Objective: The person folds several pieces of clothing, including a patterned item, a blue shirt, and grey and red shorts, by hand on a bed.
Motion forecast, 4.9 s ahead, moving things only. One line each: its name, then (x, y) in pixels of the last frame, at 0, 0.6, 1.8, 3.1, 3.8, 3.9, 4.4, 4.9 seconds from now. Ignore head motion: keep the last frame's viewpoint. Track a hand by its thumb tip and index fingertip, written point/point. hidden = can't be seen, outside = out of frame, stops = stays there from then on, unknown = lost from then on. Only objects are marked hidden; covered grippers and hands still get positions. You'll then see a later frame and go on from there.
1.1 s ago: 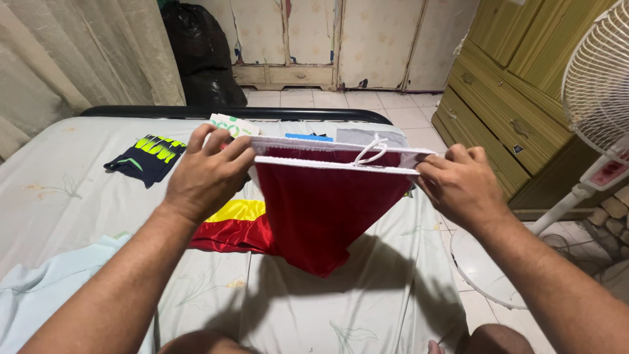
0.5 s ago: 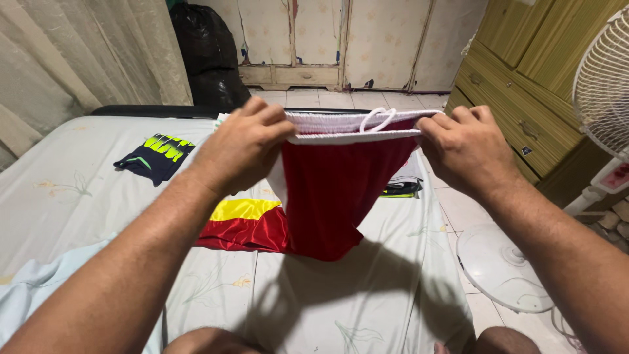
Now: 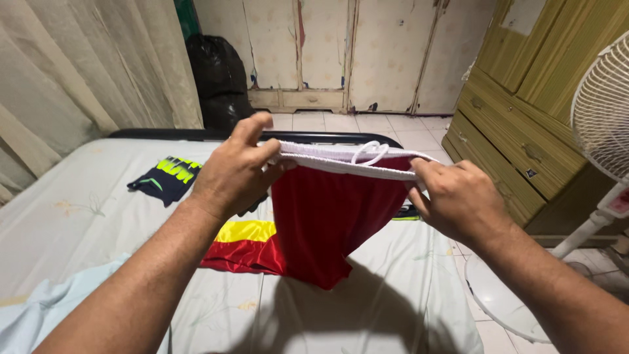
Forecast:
red pants with white waistband and yellow panel: (324, 216) (325, 210) (330, 222) (325, 230) (330, 230) (335, 231) (347, 233) (343, 237)
left hand: (288, 167)/(275, 152) (284, 151)/(273, 141) (305, 175)/(287, 170) (292, 174)/(288, 167) (293, 164)/(297, 147) (297, 167)/(300, 147) (334, 188)/(337, 150) (359, 175)/(340, 175)
right hand: (411, 190)/(418, 165) (405, 177)/(413, 128) (409, 180)/(417, 171) (400, 183)/(403, 154) (371, 188)/(367, 184) (377, 177)/(372, 179) (383, 176)/(376, 170) (387, 175)/(372, 169)

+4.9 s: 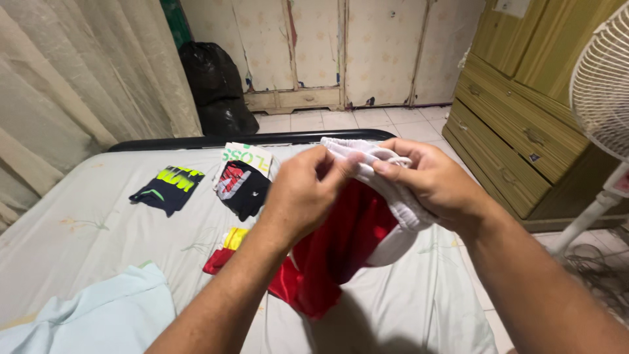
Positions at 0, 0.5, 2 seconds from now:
red pants with white waistband and yellow panel: (339, 231) (332, 194) (283, 125)
left hand: (351, 168)/(332, 169) (357, 133)/(364, 120) unknown
right hand: (379, 165)/(365, 160) (378, 156)/(379, 113) (342, 209)/(339, 204)

